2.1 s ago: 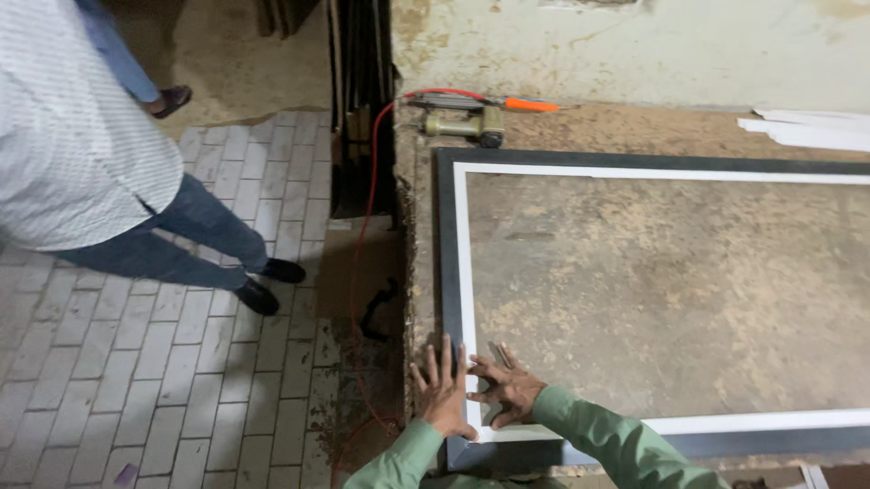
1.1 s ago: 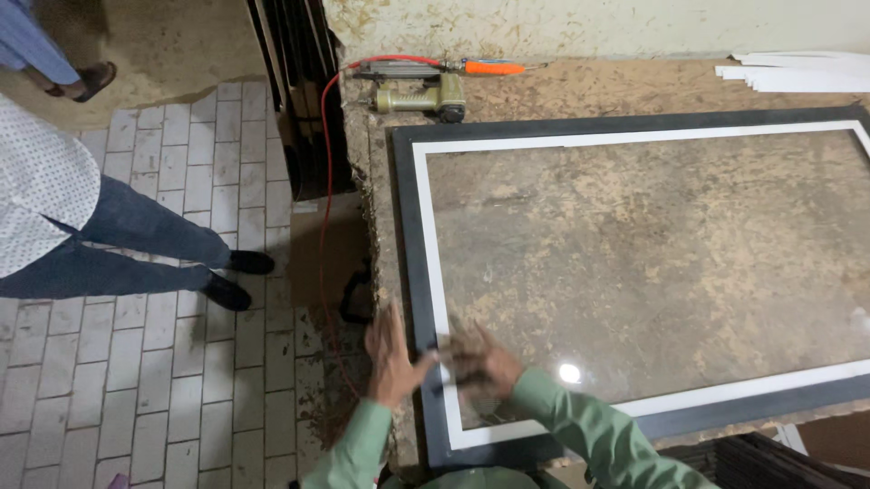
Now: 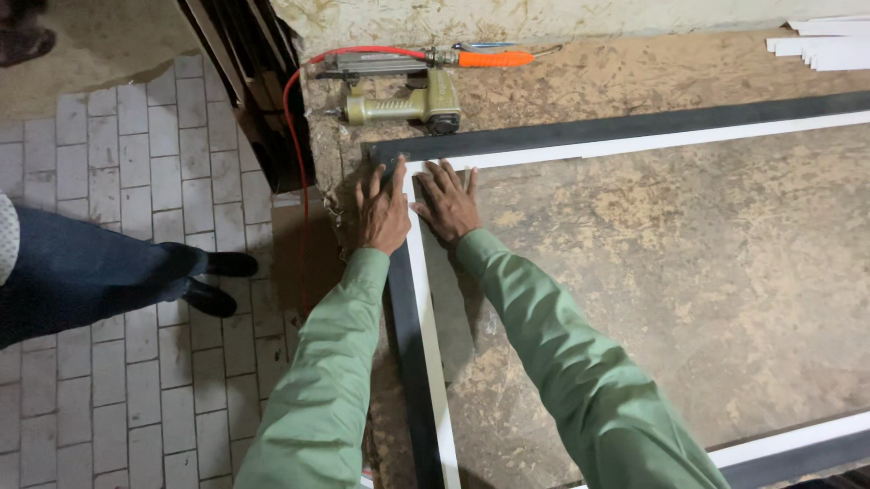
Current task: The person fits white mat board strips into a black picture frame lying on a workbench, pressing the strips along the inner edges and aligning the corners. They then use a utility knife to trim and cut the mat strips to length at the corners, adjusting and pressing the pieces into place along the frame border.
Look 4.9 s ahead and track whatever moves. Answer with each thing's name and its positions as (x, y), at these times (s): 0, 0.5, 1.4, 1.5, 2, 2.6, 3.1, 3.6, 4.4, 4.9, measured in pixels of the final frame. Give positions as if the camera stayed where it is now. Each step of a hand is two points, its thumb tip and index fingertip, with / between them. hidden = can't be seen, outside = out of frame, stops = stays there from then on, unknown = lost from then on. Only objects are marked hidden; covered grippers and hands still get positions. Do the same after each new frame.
left hand: (406, 196)/(402, 152) (405, 199)/(405, 155) (406, 193)/(404, 150) (410, 180)/(409, 146) (412, 155)/(410, 130) (415, 163)/(394, 109) (409, 153)/(392, 109) (416, 179)/(416, 158) (421, 188)/(414, 162) (423, 189)/(405, 165)

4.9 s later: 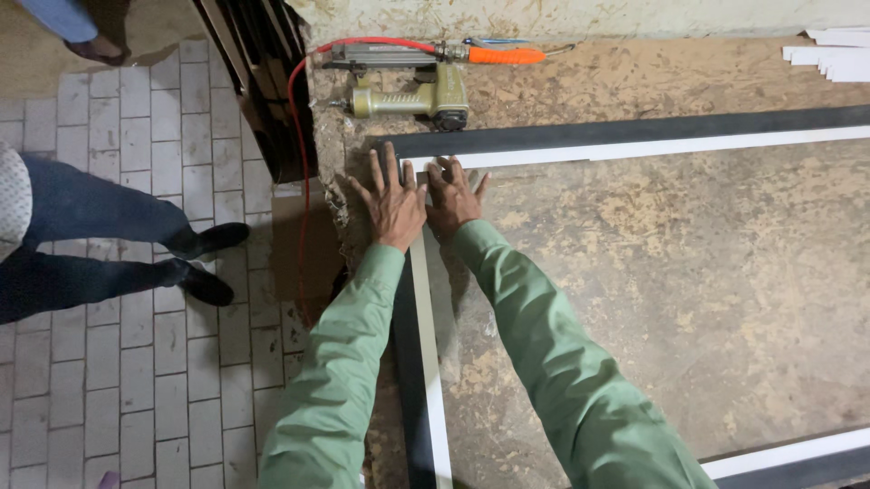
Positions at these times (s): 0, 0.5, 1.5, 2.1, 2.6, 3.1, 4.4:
left hand: (424, 185)/(407, 160) (429, 187)/(416, 167) (387, 335)/(374, 303) outside outside outside (758, 413)/(762, 397)
right hand: (414, 187)/(424, 154) (419, 188)/(424, 155) (411, 199)/(436, 153) outside outside outside outside

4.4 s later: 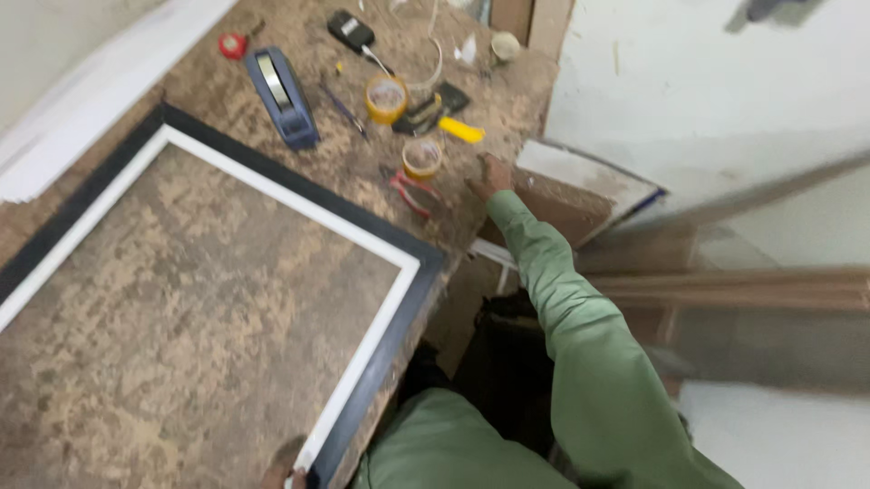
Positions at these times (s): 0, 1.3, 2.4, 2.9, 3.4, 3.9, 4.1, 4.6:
yellow utility knife: (458, 129) (405, 451) outside outside outside outside outside outside
left hand: (299, 468)/(295, 448) (437, 466)/(437, 445) outside outside outside outside outside outside
right hand: (463, 177)/(475, 150) outside outside/(448, 487) outside/(451, 472) outside/(453, 471) (437, 480)/(436, 463) (400, 457)/(399, 439) (359, 457)/(361, 425)

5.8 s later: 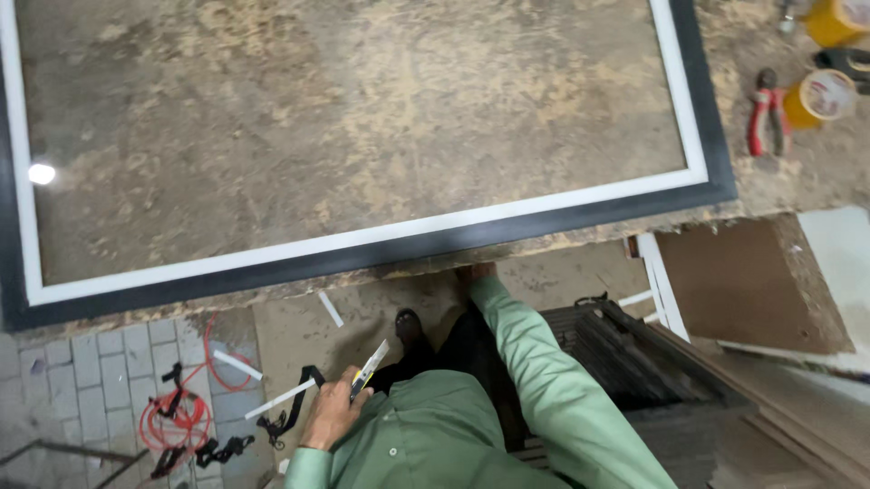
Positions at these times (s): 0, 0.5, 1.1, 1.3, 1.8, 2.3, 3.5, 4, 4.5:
yellow utility knife: (364, 375) (368, 346) (364, 330) (367, 319) (328, 329) (330, 368) hidden hidden hidden
left hand: (370, 389)/(359, 374) (374, 359)/(365, 340) (367, 347)/(362, 328) (369, 336)/(362, 317) (329, 333)/(320, 321) (338, 370)/(323, 374) (266, 485)/outside unknown
right hand: (443, 261)/(453, 237) (459, 327)/(479, 291) (485, 364)/(480, 393) (482, 366)/(478, 395) (462, 319)/(489, 335) (393, 276)/(415, 267) outside outside outside

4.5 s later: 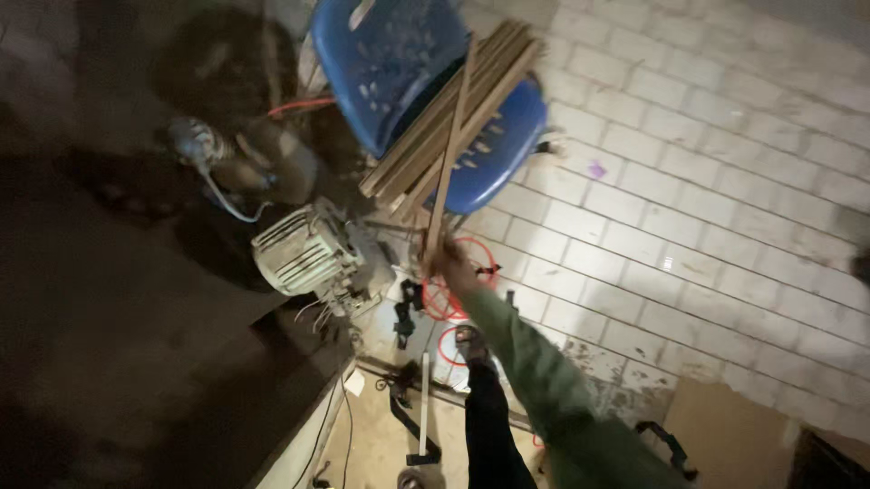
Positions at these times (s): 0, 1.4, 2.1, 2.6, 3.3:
thin wooden strip: (453, 149) outside outside outside outside
left hand: (400, 477)/(382, 454) outside outside outside outside
right hand: (425, 240)/(419, 228) outside outside outside outside

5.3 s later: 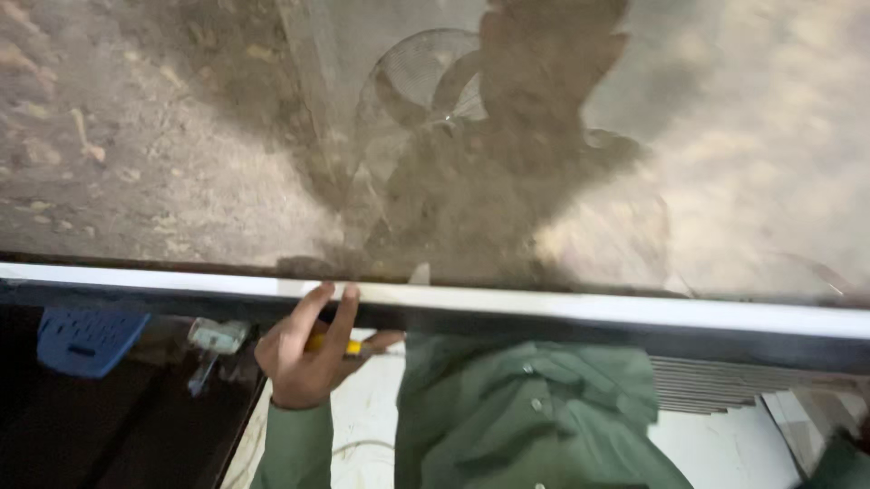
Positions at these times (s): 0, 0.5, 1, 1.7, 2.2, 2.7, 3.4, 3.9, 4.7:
yellow utility knife: (351, 348) (380, 292) (388, 271) (384, 272) (381, 270) (384, 270) (389, 271) (388, 275) (293, 288)
thin wooden strip: hidden (561, 53) (355, 46) (409, 42) (405, 70) (417, 26) (432, 35) (427, 62) (413, 67)
left hand: (398, 329)/(353, 288) (380, 299)/(375, 253) (359, 266)/(374, 234) (368, 274)/(376, 239) (367, 275)/(377, 239) (369, 275)/(379, 238) (369, 274)/(382, 237) (367, 277)/(380, 241) (320, 299)/(326, 256)
right hand: (832, 370)/outside (492, 276)/(524, 215) (424, 247)/(414, 198) (429, 231)/(440, 193) (425, 190)/(459, 135) (423, 138)/(414, 42) (427, 144)/(420, 72) (432, 235)/(426, 185) (419, 274)/(422, 210)

